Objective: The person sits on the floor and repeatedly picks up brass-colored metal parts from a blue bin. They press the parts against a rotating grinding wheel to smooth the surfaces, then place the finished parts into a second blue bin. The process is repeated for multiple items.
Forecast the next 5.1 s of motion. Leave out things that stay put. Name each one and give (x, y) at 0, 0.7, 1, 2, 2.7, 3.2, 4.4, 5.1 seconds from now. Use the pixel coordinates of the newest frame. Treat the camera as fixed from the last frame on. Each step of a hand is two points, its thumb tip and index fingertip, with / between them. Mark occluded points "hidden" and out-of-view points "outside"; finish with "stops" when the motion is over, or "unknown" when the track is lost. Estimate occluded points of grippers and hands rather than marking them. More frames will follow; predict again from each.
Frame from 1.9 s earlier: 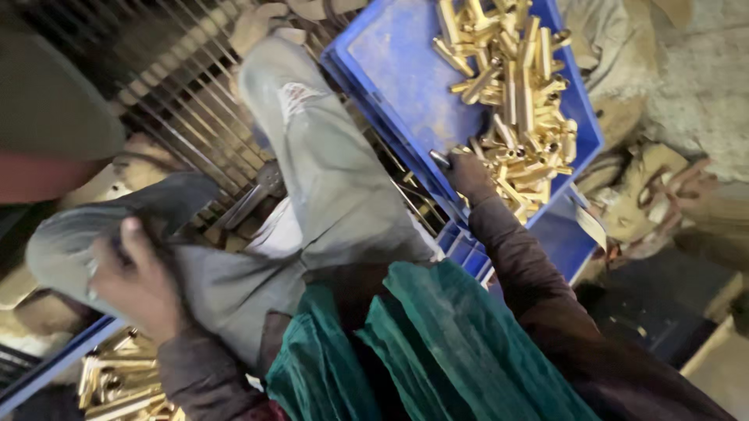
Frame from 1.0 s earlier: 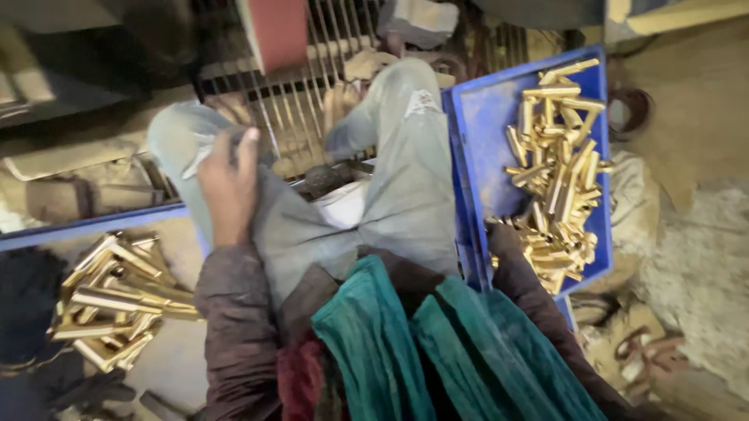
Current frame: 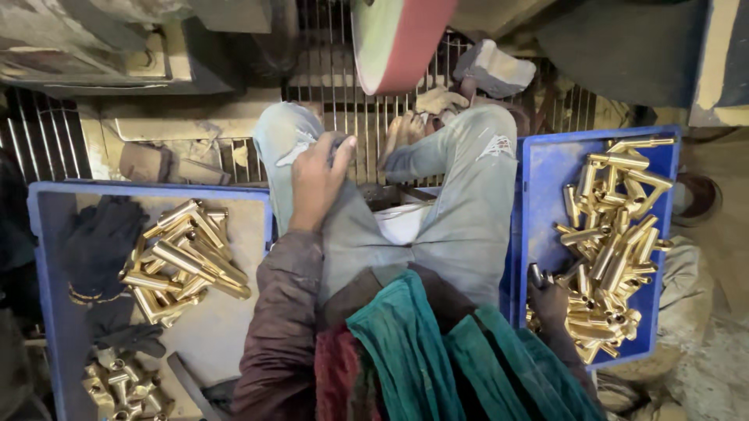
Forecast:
L-shaped brass faucet part: hidden (535, 281) (578, 231) (361, 187) (376, 199) (401, 200) (379, 140) (368, 113)
dark steel holding rod: (538, 277) (557, 277) (535, 269) (411, 224) (416, 222) hidden (439, 145) (421, 113)
small dirty brown rag: (335, 149) (321, 150) (397, 159) (325, 144) (350, 147) (457, 181) (333, 137) (331, 117)
left hand: (351, 141)/(343, 138) (335, 142)/(329, 141) (412, 152)/(416, 149) (283, 142)/(324, 134) (325, 149)/(340, 132) (450, 175)/(450, 162) (314, 109)/(345, 132) (310, 92)/(337, 107)
right hand: (521, 273)/(531, 279) (542, 273)/(543, 282) (596, 219)/(582, 209) (403, 234)/(412, 209) (400, 226)/(400, 220) (406, 229)/(405, 226) (434, 156)/(436, 136) (416, 124)/(425, 105)

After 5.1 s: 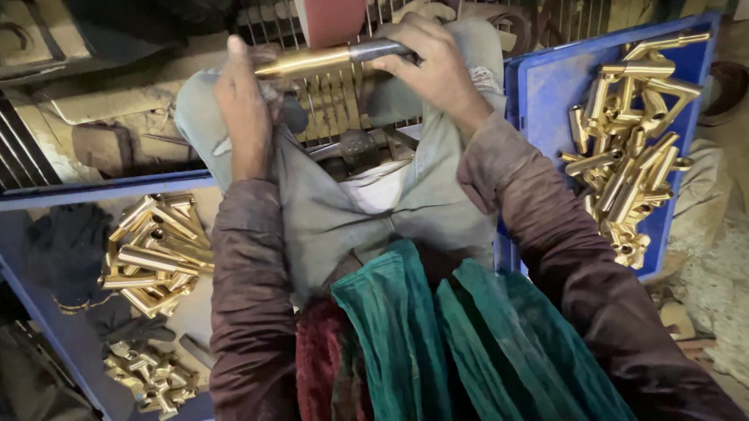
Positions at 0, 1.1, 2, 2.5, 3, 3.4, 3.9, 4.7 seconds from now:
L-shaped brass faucet part: (314, 60) (317, 69) (310, 66) (326, 68) (314, 73) (333, 71) (341, 69) (345, 64)
dark steel holding rod: (380, 49) (379, 59) (405, 49) (397, 59) (398, 56) (393, 62) (405, 59) (412, 60)
small dirty brown rag: (269, 72) (270, 84) (275, 75) (282, 91) (253, 64) (283, 88) (257, 61) (290, 89)
left hand: (231, 46)/(274, 57) (234, 48)/(276, 54) (247, 46)/(283, 61) (239, 43)/(278, 51) (259, 51)/(295, 69) (253, 45)/(296, 66) (269, 46)/(300, 77) (260, 41)/(297, 70)
right hand: (376, 65)/(383, 38) (386, 56)/(386, 58) (387, 55)/(386, 48) (392, 66)/(392, 51) (394, 59)/(392, 50) (398, 59)/(400, 66) (400, 74)/(404, 48) (408, 78)/(416, 47)

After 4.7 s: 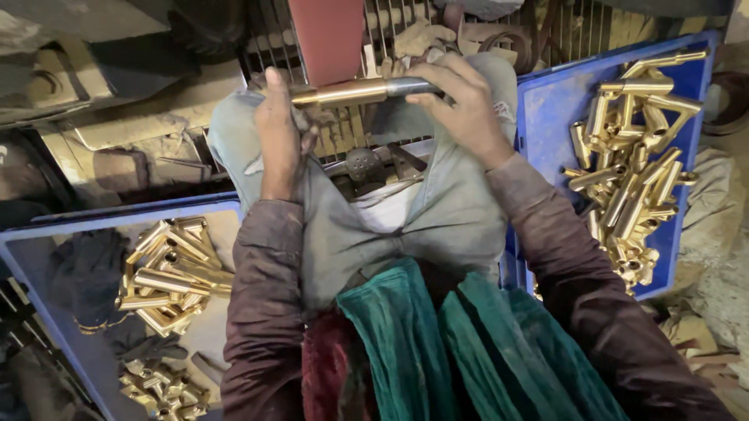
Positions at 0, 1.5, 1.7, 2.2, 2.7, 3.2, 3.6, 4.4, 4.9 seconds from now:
L-shaped brass faucet part: (349, 92) (336, 99) (334, 99) (334, 90) (314, 90) (311, 98) (343, 119) (322, 91) (317, 95)
dark steel holding rod: (412, 87) (400, 85) (396, 86) (391, 71) (390, 71) (383, 90) (408, 115) (381, 72) (369, 80)
small dirty brown rag: (298, 117) (294, 122) (293, 123) (296, 116) (292, 111) (295, 117) (291, 143) (292, 113) (294, 116)
left hand: (270, 75)/(304, 99) (264, 90)/(293, 95) (260, 88)/(290, 92) (257, 83)/(291, 86) (257, 70)/(292, 86) (264, 79)/(293, 89) (263, 105)/(303, 115) (260, 78)/(288, 86) (259, 74)/(293, 87)
right hand: (409, 102)/(415, 74) (386, 97)/(387, 73) (383, 98)/(387, 74) (379, 88)/(385, 60) (382, 86)/(381, 69) (385, 75)/(396, 90) (402, 131)/(402, 103) (374, 84)/(376, 64) (374, 75)/(386, 81)

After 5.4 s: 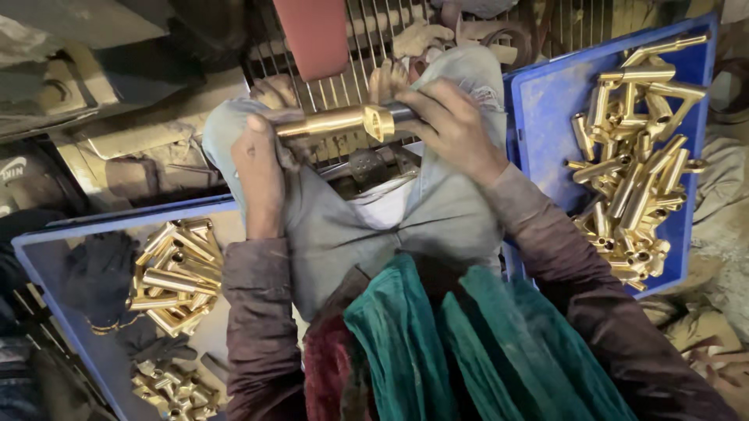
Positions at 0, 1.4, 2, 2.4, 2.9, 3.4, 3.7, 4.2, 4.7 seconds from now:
L-shaped brass faucet part: (342, 120) (346, 83) (342, 69) (348, 77) (341, 90) (336, 78) (338, 78) (328, 141) (304, 192)
dark steel holding rod: (405, 113) (408, 84) (397, 65) (397, 76) (396, 86) (393, 71) (387, 72) (404, 136) (375, 195)
small dirty brown rag: (284, 146) (300, 110) (264, 74) (307, 99) (294, 117) (298, 105) (312, 101) (277, 135) (251, 153)
left hand: (256, 117)/(294, 119) (272, 66)/(300, 92) (275, 55)/(306, 81) (278, 64)/(300, 93) (261, 79)/(297, 83) (271, 71)/(299, 93) (280, 68)/(306, 95) (261, 116)/(280, 119) (228, 142)/(255, 140)
right hand: (401, 125)/(403, 93) (401, 89)/(402, 71) (394, 78)/(402, 52) (395, 69)/(399, 79) (396, 96)/(397, 66) (394, 85)/(396, 57) (395, 61)/(403, 64) (391, 155)/(401, 134) (361, 195)/(364, 171)

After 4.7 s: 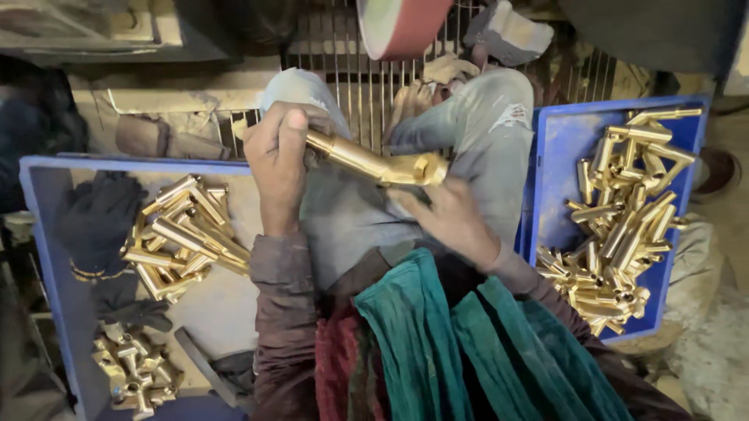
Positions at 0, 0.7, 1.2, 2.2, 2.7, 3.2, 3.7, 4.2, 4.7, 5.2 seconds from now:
L-shaped brass faucet part: (372, 164) (384, 153) (410, 153) (373, 178) (180, 227) (162, 243) (169, 254) stops
dark steel holding rod: (406, 195) (417, 200) (427, 206) (421, 211) (415, 201) (406, 194) (486, 160) (538, 248) hidden hidden
small dirty brown rag: (314, 126) (328, 125) (377, 184) (339, 217) (182, 242) (230, 202) (286, 156) (317, 143) (330, 160) (358, 151)
left hand: (300, 110)/(316, 117) (313, 105)/(328, 106) (389, 196)/(388, 162) (368, 224)/(359, 203) (198, 221)/(191, 236) (171, 245)/(167, 266) (288, 147)/(278, 149) (331, 140)/(310, 136) (355, 158)/(332, 154) (382, 151)/(363, 142)
right hand: (394, 193)/(400, 172) (414, 193)/(399, 203) (432, 187)/(421, 212) (407, 220)/(408, 226) (418, 205)/(414, 222) (405, 199)/(401, 214) (473, 167)/(469, 160) (526, 251)/(535, 245) (512, 271)/(516, 267) (501, 271)/(508, 267)

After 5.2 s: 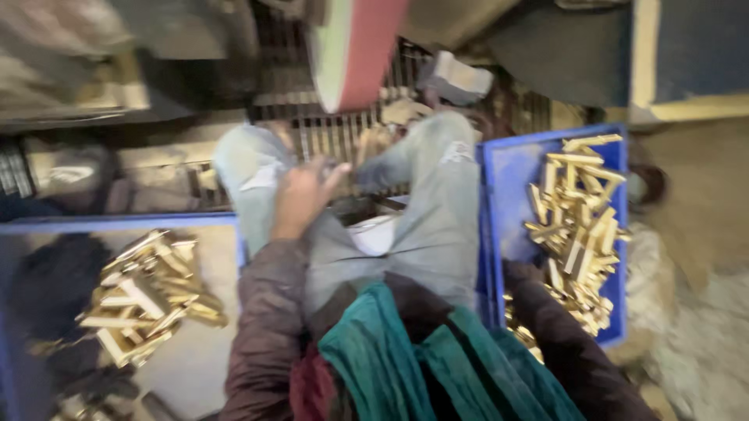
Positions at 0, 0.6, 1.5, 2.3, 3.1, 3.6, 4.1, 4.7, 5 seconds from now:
L-shaped brass faucet part: hidden (581, 191) (321, 203) (372, 203) (390, 195) (357, 209) (350, 157) (372, 157) (381, 178)
dark steel holding rod: hidden (615, 189) (377, 231) hidden hidden (389, 219) (407, 164) (408, 197) (393, 230)
small dirty brown rag: (325, 172) (326, 158) (299, 170) (398, 190) (396, 172) (314, 208) (306, 156) (280, 167) (327, 205)
left hand: (347, 169)/(330, 163) (344, 157)/(331, 150) (270, 174)/(295, 171) (407, 193)/(394, 180) (396, 196)/(387, 156) (334, 208)/(330, 193) (295, 137)/(312, 151) (254, 155)/(273, 141) (299, 213)/(316, 180)
right hand: (489, 267)/(496, 262) (596, 191)/(611, 169) (374, 243)/(383, 217) (388, 223)/(383, 205) (373, 222)/(371, 214) (371, 219)/(371, 207) (396, 175)/(396, 160) (401, 194)/(390, 203) (405, 221)/(379, 233)

